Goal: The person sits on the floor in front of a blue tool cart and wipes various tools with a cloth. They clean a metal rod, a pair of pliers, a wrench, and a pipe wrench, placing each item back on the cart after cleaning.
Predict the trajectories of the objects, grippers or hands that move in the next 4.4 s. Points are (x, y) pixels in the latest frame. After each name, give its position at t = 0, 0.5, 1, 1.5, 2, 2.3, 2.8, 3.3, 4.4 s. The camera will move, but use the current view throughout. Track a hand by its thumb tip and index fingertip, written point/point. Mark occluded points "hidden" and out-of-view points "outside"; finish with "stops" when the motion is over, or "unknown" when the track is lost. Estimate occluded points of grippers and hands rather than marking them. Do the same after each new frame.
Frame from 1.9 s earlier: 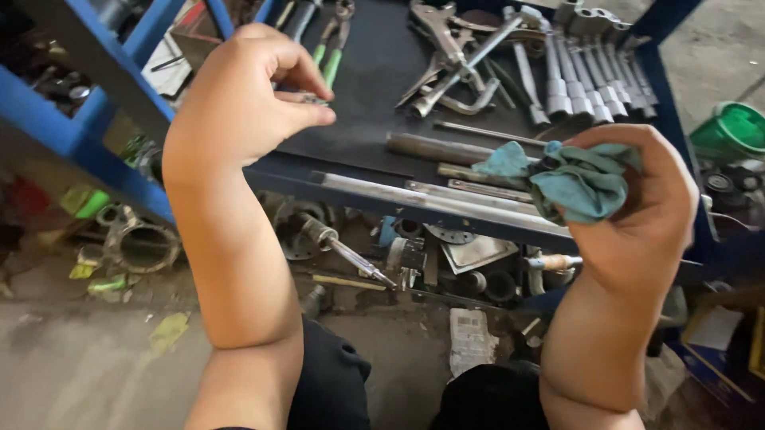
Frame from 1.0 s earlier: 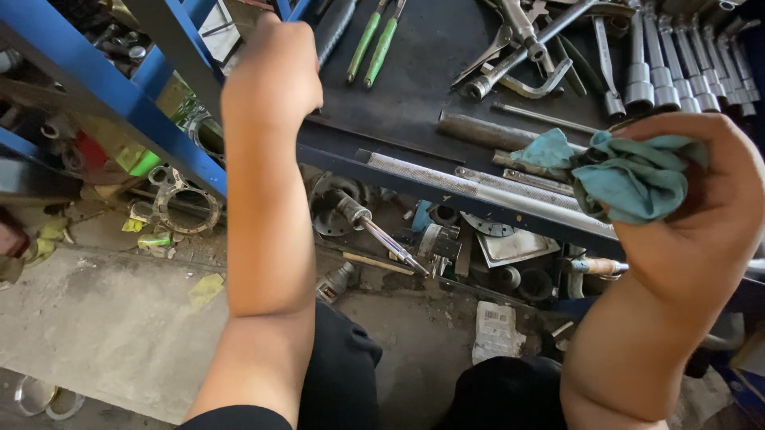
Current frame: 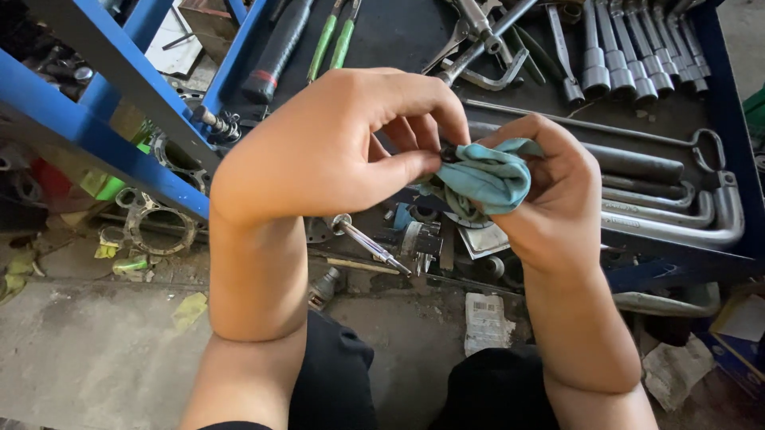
teal cloth rag: (484, 179) (514, 164) (587, 141) (583, 144) (584, 146) (589, 147) (596, 147) (602, 143) (514, 166)
small dark bolt: (447, 153) (383, 121) (303, 113) (296, 118) (295, 117) (289, 120) (280, 140) stops
left hand: (425, 162)/(454, 137) (363, 118)/(362, 100) (269, 94)/(273, 86) (254, 101)/(251, 93) (281, 104)/(292, 104) (283, 115)/(290, 111) (259, 96)/(273, 101) (283, 85)/(284, 85) (508, 157)/(494, 149)
right hand: (465, 184)/(484, 154) (504, 174)/(519, 148) (567, 150)/(600, 131) (568, 153)/(599, 125) (562, 159)/(591, 130) (564, 158)/(598, 125) (570, 155)/(603, 116) (577, 147)/(611, 117) (493, 159)/(526, 153)

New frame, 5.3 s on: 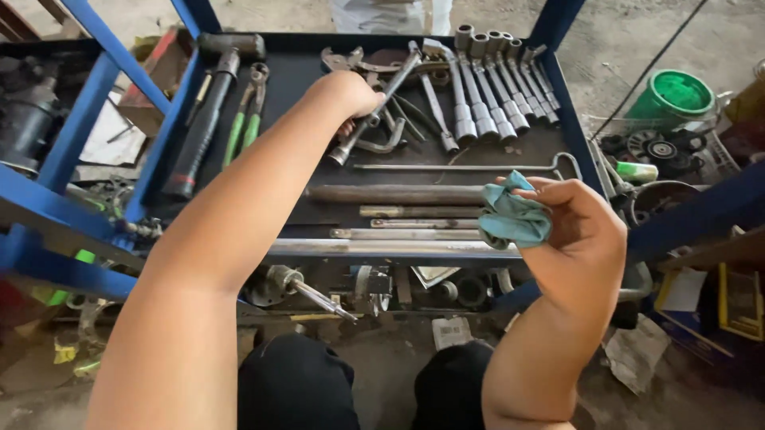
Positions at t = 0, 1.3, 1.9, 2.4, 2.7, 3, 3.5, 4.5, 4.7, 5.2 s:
teal cloth rag: (514, 214) (579, 165) (493, 175) (515, 183) (505, 176) (503, 176) (518, 189) (459, 192) (430, 219) (436, 344)
large curved-jaw locking pliers: (353, 69) (340, 28) (433, 145) (468, 184) (477, 180) (475, 178) (408, 200) (407, 148) (604, 292) (430, 291)
left hand: (382, 93)/(358, 117) (331, 74)/(306, 36) (374, 224)/(355, 182) (422, 231)/(402, 185) (438, 227)/(417, 181) (433, 225)/(414, 177) (361, 217)/(348, 171) (411, 250)/(374, 202) (450, 304)/(449, 268) (372, 366)/(373, 315)
right hand: (511, 219)/(533, 197) (572, 170)/(602, 143) (511, 168)/(499, 128) (518, 192)/(507, 148) (508, 188)/(494, 149) (503, 189)/(486, 149) (549, 173)/(509, 160) (460, 196)/(438, 158) (446, 214)/(421, 206) (436, 311)/(421, 290)

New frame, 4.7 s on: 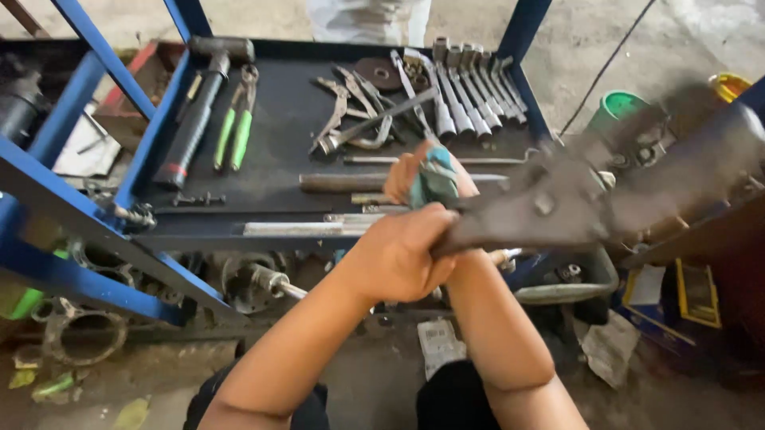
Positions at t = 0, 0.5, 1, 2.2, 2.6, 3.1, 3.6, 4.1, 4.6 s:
teal cloth rag: (433, 179) (438, 304) (441, 293) (469, 276) (474, 298) (433, 260) (368, 129) (339, 89) (338, 92)
large curved-jaw locking pliers: (574, 197) (436, 242) (421, 238) (416, 229) (395, 217) (351, 190) (305, 101) (295, 86) (297, 90)
left hand: (452, 254)/(450, 220) (384, 319)/(383, 273) (389, 318)/(388, 282) (365, 304)/(373, 269) (348, 288)/(360, 257) (315, 257)/(325, 244) (287, 141)/(278, 149) (268, 130)/(266, 124) (273, 125)/(275, 121)
right hand: (447, 171)/(424, 170) (437, 275)/(423, 258) (437, 275)/(416, 263) (471, 263)/(455, 259) (466, 283)/(454, 280) (421, 275)/(419, 247) (362, 145)/(371, 136) (336, 98)/(340, 85) (335, 105)/(341, 87)

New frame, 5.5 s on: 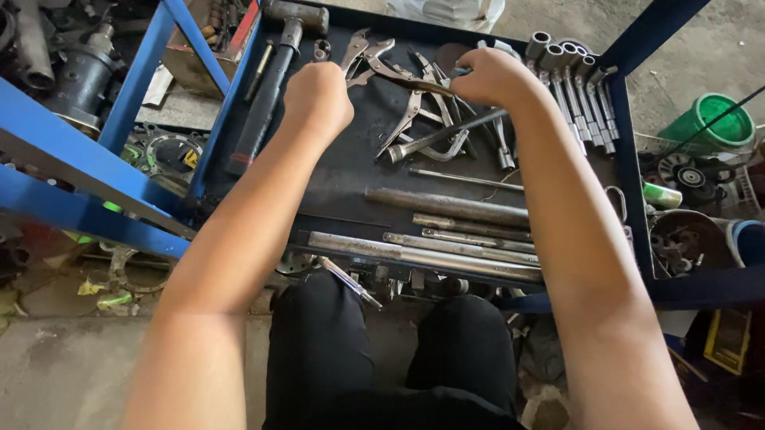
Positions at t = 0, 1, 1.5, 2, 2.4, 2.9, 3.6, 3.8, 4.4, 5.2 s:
teal cloth rag: (461, 72) (458, 100) (456, 116) (467, 133) (476, 147) (487, 164) (500, 169) (511, 147) (492, 136) (466, 120)
long L-shaped socket wrench: (447, 131) (447, 131) (447, 131) (493, 121) (439, 140) (492, 150) (498, 151) (485, 159) stops
metal C-clamp: (447, 155) (447, 155) (447, 155) hidden hidden hidden (478, 181) stops
right hand: (460, 85)/(460, 68) (442, 109)/(465, 92) (444, 148)/(435, 128) (429, 163)/(429, 141) (455, 167)/(439, 135) (508, 182)/(469, 150) (510, 187)/(474, 166) (504, 169)/(473, 152) (398, 169)/(391, 133) (479, 136)/(449, 125)

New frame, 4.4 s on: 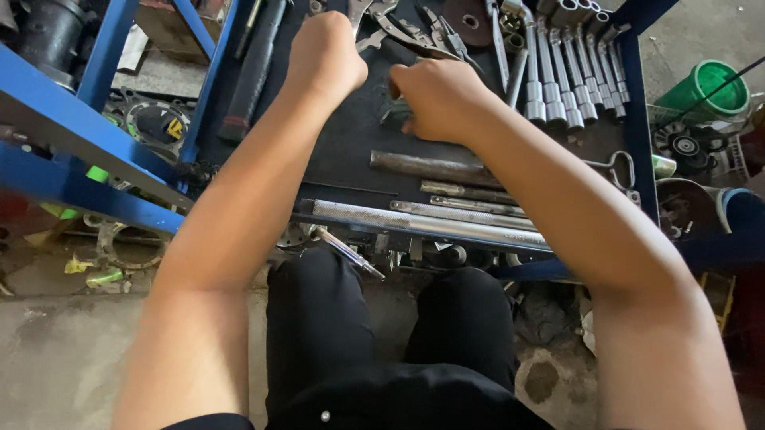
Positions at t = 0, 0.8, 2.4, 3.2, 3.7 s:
teal cloth rag: (509, 93) (483, 76) outside (625, 15) (596, 21)
long-nose locking pliers: (427, 68) (427, 68) (487, 66) (524, 77) (496, 77)
left hand: (345, 56)/(340, 46) (340, 52)/(340, 45) (351, 33)/(352, 27) (337, 52)/(337, 44) (336, 63)/(331, 42)
right hand: (406, 131)/(400, 92) (496, 93)/(464, 81) outside (644, 21)/outside (607, 26)/(559, 10)

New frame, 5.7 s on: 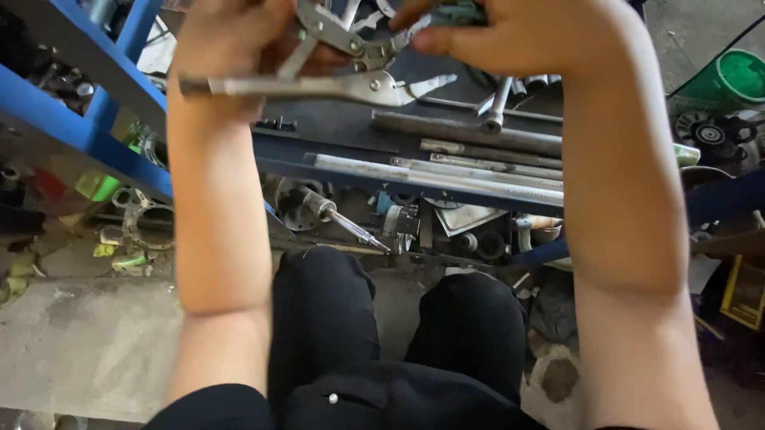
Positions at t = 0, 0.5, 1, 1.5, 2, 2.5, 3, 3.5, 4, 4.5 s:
teal cloth rag: hidden (475, 69) (483, 64) (438, 127) (502, 44) (458, 50) (459, 53) (454, 53) (446, 48) (445, 47)
long-nose locking pliers: (347, 66) (369, 51) (387, 36) (407, 35) (453, 8) (420, 22) (418, 36) (416, 38) (409, 31) (407, 31)
left hand: (275, 5)/outside outside outside (354, 61)/(348, 46) (379, 67)/(383, 47) (383, 84)/(387, 71) (378, 90)/(378, 70) (375, 86)/(375, 72) (374, 78)/(361, 69) (367, 82)/(359, 77)

